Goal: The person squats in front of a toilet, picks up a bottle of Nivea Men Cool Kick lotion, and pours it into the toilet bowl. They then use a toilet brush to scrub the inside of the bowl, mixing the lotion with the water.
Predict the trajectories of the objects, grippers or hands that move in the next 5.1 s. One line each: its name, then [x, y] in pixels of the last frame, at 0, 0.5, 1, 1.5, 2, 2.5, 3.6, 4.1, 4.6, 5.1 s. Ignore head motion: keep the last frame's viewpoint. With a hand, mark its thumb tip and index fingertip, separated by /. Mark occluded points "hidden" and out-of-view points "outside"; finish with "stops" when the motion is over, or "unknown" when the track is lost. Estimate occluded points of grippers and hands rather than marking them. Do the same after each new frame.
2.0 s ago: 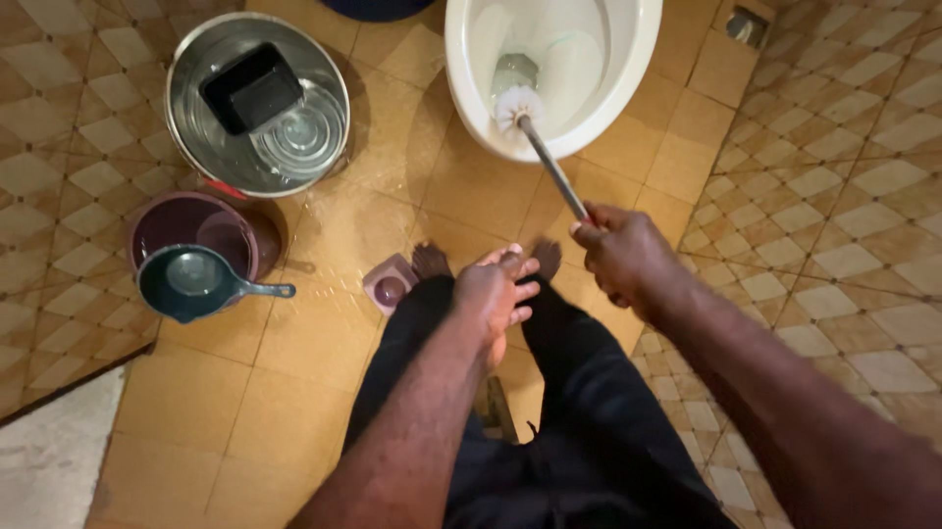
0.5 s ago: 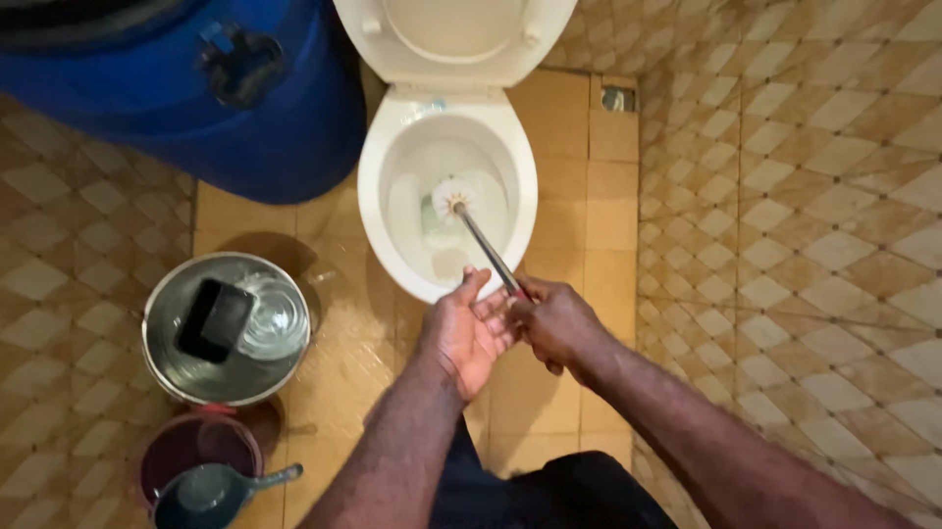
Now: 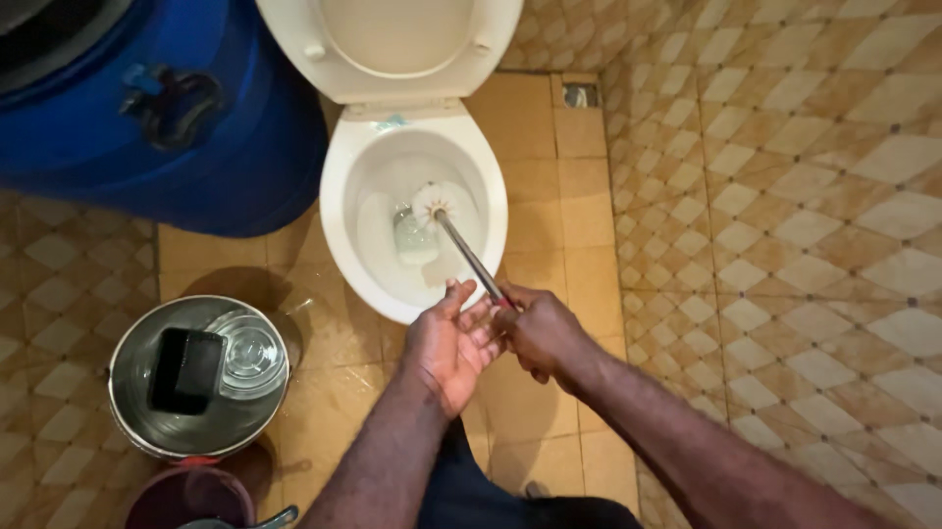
white toilet brush with metal shaft and red grip: [471, 259] [479, 227] [458, 224] [438, 221] [402, 206] [421, 219] [423, 232] [426, 222] [430, 232] [450, 217]
left hand: [449, 278]/[480, 276] [450, 262]/[480, 262] [435, 251]/[465, 255] [413, 243]/[449, 245] [382, 228]/[425, 233] [408, 229]/[444, 232] [431, 234]/[444, 232] [438, 216]/[447, 221] [447, 236]/[453, 242] [446, 232]/[443, 222]
right hand: [502, 302]/[488, 301] [500, 289]/[489, 286] [487, 275]/[476, 271] [471, 268]/[471, 245] [443, 248]/[438, 236] [466, 244]/[459, 236] [439, 255]/[440, 259] [461, 248]/[465, 244] [458, 263]/[452, 246] [473, 232]/[471, 219]

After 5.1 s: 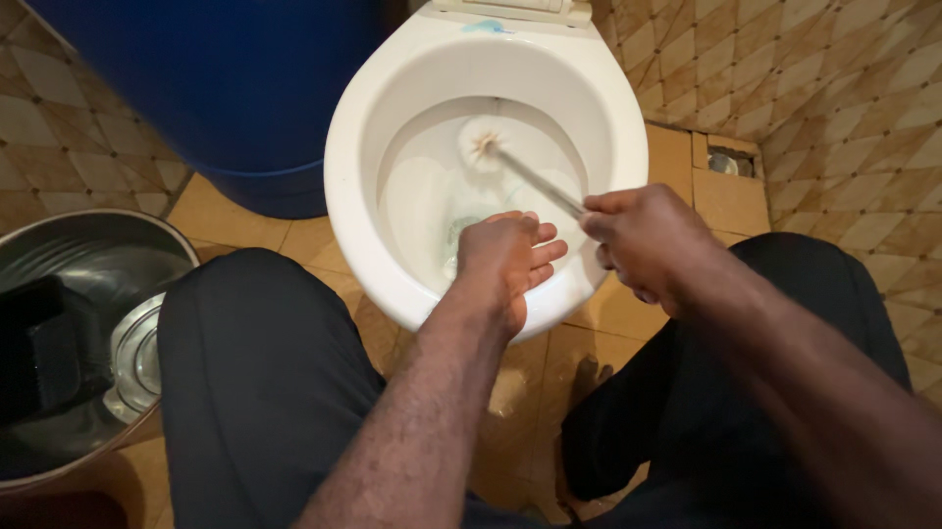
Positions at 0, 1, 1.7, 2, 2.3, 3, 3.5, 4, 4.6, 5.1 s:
white toilet brush with metal shaft and red grip: [548, 188] [539, 193] [525, 240] [528, 195] [522, 163] [556, 121] [616, 143] [571, 130] [554, 154] [535, 236]
left hand: [530, 221]/[526, 217] [546, 217]/[543, 220] [541, 200]/[539, 209] [542, 197]/[542, 210] [537, 188]/[549, 193] [586, 167]/[554, 144] [632, 184]/[609, 163] [586, 166]/[566, 144] [567, 183]/[529, 162] [526, 229]/[547, 231]
right hand: [582, 218]/[578, 209] [568, 246]/[558, 214] [564, 238]/[553, 236] [563, 235]/[551, 245] [587, 218]/[556, 210] [607, 198]/[585, 179] [634, 208]/[619, 180] [597, 195]/[575, 167] [584, 220]/[568, 196] [555, 222]/[548, 221]

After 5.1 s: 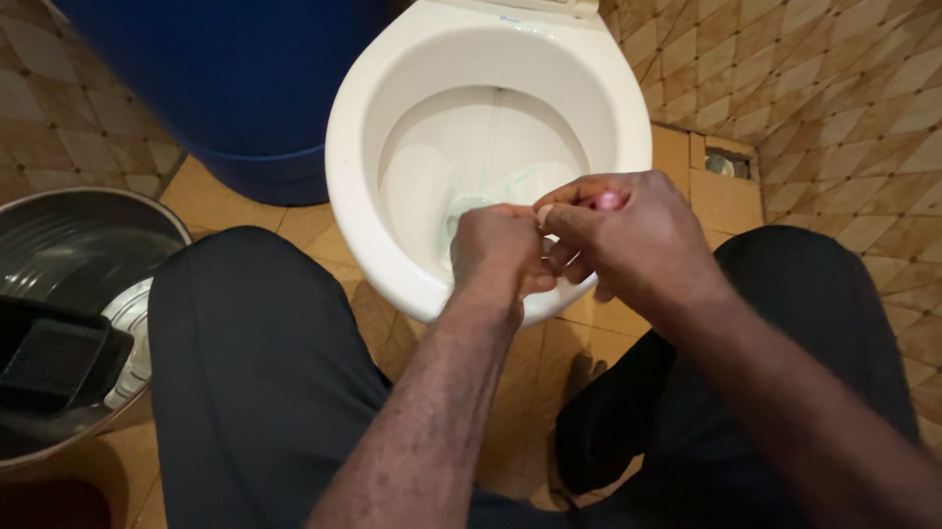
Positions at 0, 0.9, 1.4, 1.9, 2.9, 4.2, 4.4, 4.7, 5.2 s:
white toilet brush with metal shaft and red grip: [536, 232] [519, 256] [506, 232] [505, 234] [504, 242] [514, 237] [533, 195] [540, 213] [516, 220]
left hand: [526, 226]/[547, 227] [536, 260]/[527, 237] [536, 239]/[533, 230] [549, 252]/[539, 240] [537, 267]/[523, 247] [522, 255]/[511, 216] [522, 245]/[505, 210] [522, 210]/[519, 223] [508, 229]/[515, 232]
right hand: [557, 217]/[549, 217] [536, 261]/[535, 219] [641, 260]/[550, 208] [583, 69]/[532, 71] [654, 162]/[503, 117] [540, 206]/[532, 191] [606, 153]/[591, 130] [585, 196]/[573, 168] [563, 234]/[561, 232]

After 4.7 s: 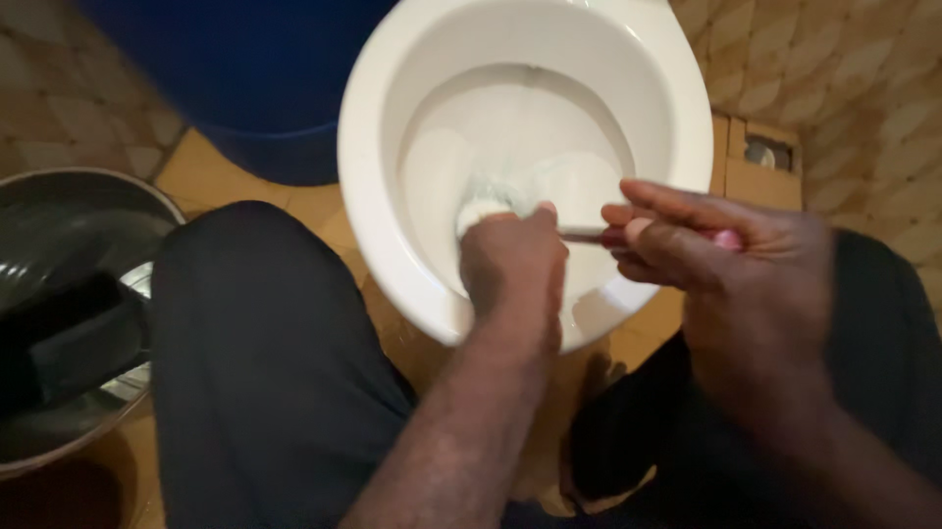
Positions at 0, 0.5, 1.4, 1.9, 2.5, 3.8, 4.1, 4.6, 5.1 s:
white toilet brush with metal shaft and red grip: [574, 234] [537, 232] [530, 203] [558, 201] [601, 158] [542, 192] [545, 200] [547, 205] [555, 194]
left hand: [549, 225]/[544, 238] [530, 243]/[535, 245] [557, 215]/[539, 205] [572, 220]/[585, 222] [614, 197]/[615, 172] [564, 197]/[569, 175] [549, 214]/[532, 186] [557, 232]/[535, 211] [540, 223]/[519, 216]
right hand: [638, 224]/[622, 189] [588, 251]/[585, 247] [589, 265]/[564, 244] [617, 242]/[578, 254] [662, 210]/[640, 217] [559, 178]/[555, 150] [547, 178]/[549, 163] [570, 190]/[559, 181] [617, 121]/[602, 152]

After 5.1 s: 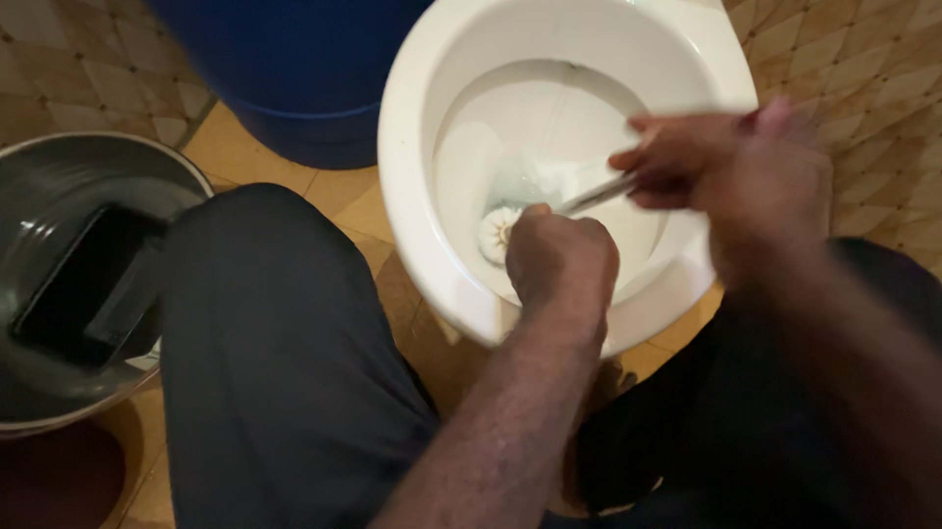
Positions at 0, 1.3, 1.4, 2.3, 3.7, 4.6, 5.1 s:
white toilet brush with metal shaft and red grip: [592, 197] [631, 195] [616, 220] [652, 187] [582, 144] [600, 185] [580, 184]
left hand: [573, 226]/[549, 217] [603, 242]/[595, 206] [600, 243]/[596, 205] [595, 163]/[605, 168] [584, 184]/[590, 162] [594, 218]/[602, 219] [577, 222]/[581, 201]
right hand: [666, 126]/[646, 157] [735, 121]/[713, 129] [678, 173]/[661, 161] [865, 194]/[752, 164] [611, 250]/[582, 230] [634, 278]/[601, 274] [612, 281]/[593, 257]

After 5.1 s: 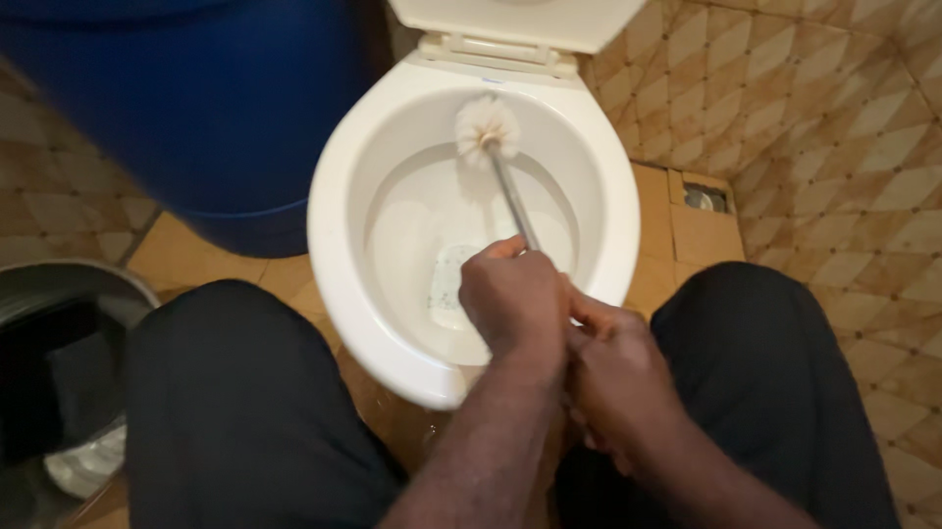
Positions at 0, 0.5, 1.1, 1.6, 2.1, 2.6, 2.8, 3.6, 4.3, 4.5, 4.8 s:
white toilet brush with metal shaft and red grip: [525, 232] [554, 229] [515, 188] [577, 206] [538, 198] [548, 194] [566, 184] [527, 205] [527, 191] [573, 206] [572, 210]
left hand: [528, 265]/[531, 246] [562, 262]/[561, 240] [523, 214]/[530, 194] [585, 237]/[570, 212] [547, 217]/[528, 196] [551, 224]/[538, 199] [567, 213]/[550, 190] [533, 231]/[520, 210] [533, 214]/[523, 192] [573, 242]/[572, 221] [568, 240]/[567, 212]
right hand: [563, 315]/[547, 295] [582, 306]/[558, 291] [556, 265]/[522, 258] [591, 281]/[583, 249] [563, 272]/[546, 234] [568, 261]/[549, 235] [582, 256]/[558, 231] [545, 270]/[529, 249] [550, 255]/[542, 222] [582, 281]/[571, 270] [572, 286]/[559, 270]

